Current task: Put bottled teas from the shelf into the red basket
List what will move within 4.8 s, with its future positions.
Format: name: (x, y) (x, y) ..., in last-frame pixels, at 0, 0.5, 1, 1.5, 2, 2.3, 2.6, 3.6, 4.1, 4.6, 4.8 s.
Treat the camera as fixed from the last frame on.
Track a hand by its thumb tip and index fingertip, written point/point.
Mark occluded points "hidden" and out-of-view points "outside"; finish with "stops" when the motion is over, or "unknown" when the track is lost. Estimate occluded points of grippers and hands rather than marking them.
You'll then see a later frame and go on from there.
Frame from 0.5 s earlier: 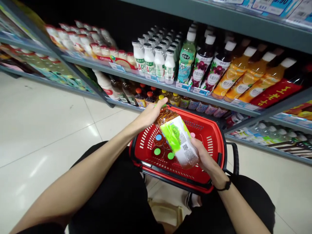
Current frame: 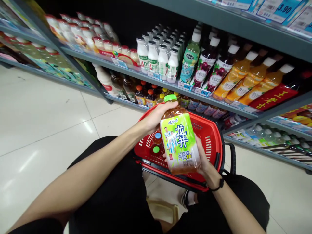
green-capped tea bottle: (179, 138) (176, 135) (182, 147) (178, 142) (180, 144) (180, 144) (180, 143) (178, 142) (183, 152) (192, 148) (195, 158)
left hand: (179, 102)/(179, 114) (181, 109)/(179, 115) (186, 112)/(189, 119) (184, 115)/(182, 122) (185, 117)/(183, 123) (185, 117)/(182, 124) (185, 117)/(182, 124) (185, 116)/(181, 124) (192, 120)/(181, 132) (198, 152)/(199, 137) (199, 164)/(199, 155)
right hand: (194, 130)/(172, 141) (188, 133)/(177, 135) (193, 137)/(175, 142) (184, 132)/(170, 138) (185, 136)/(174, 142) (185, 137)/(172, 144) (184, 137)/(170, 146) (185, 135)/(177, 140) (177, 148)/(165, 160) (200, 137)/(200, 133) (207, 139)/(209, 135)

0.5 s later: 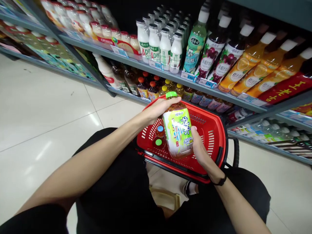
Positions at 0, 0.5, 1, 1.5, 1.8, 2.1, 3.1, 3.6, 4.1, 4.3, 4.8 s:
green-capped tea bottle: (177, 128) (184, 140) (180, 135) (182, 137) (182, 136) (182, 136) (180, 135) (185, 145) (194, 141) (197, 152) (181, 155)
left hand: (183, 100)/(180, 107) (188, 102)/(191, 111) (186, 106)/(184, 114) (188, 108)/(185, 115) (187, 108)/(184, 116) (187, 108)/(184, 116) (187, 107)/(183, 117) (195, 111)/(183, 124) (200, 146)/(202, 130) (201, 158)/(200, 149) (180, 157)/(185, 153)
right hand: (190, 126)/(178, 128) (195, 130)/(176, 135) (186, 125)/(171, 131) (187, 129)/(175, 135) (186, 130)/(174, 137) (186, 130)/(172, 139) (187, 128)/(178, 133) (179, 141)/(166, 152) (202, 130)/(202, 127) (209, 133)/(212, 129) (210, 138)/(215, 130)

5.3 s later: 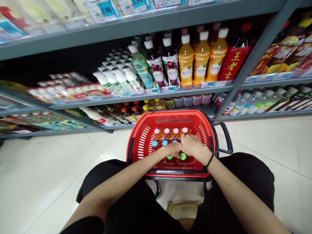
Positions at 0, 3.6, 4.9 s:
green-capped tea bottle: (183, 157) (176, 158) hidden
yellow-capped tea bottle: hidden (154, 129) (142, 142)
left hand: (181, 154)/(182, 150) (128, 103)/(141, 106) (128, 125)/(155, 126)
right hand: (182, 144)/(183, 139) (169, 120)/(159, 134) unknown

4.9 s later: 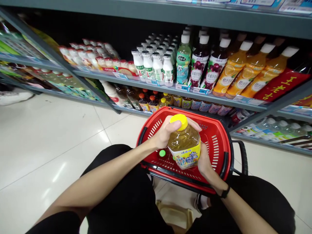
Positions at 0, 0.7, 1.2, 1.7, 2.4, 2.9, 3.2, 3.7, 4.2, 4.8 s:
left hand: (180, 122)/(195, 129) (178, 122)/(194, 129) (179, 125)/(195, 127) (179, 126)/(197, 133) (179, 126)/(198, 136) (179, 125)/(197, 136) stops

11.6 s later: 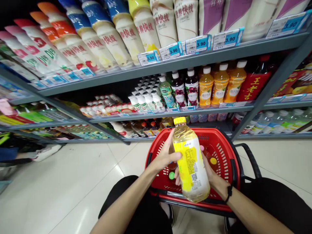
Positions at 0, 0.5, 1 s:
yellow-capped tea bottle: (190, 161) (178, 153) (187, 151)
left hand: (177, 152)/(183, 131) (185, 168)/(174, 134) (195, 160)/(180, 129)
right hand: (194, 142)/(174, 156) (187, 146)/(172, 154) (196, 141)/(178, 148)

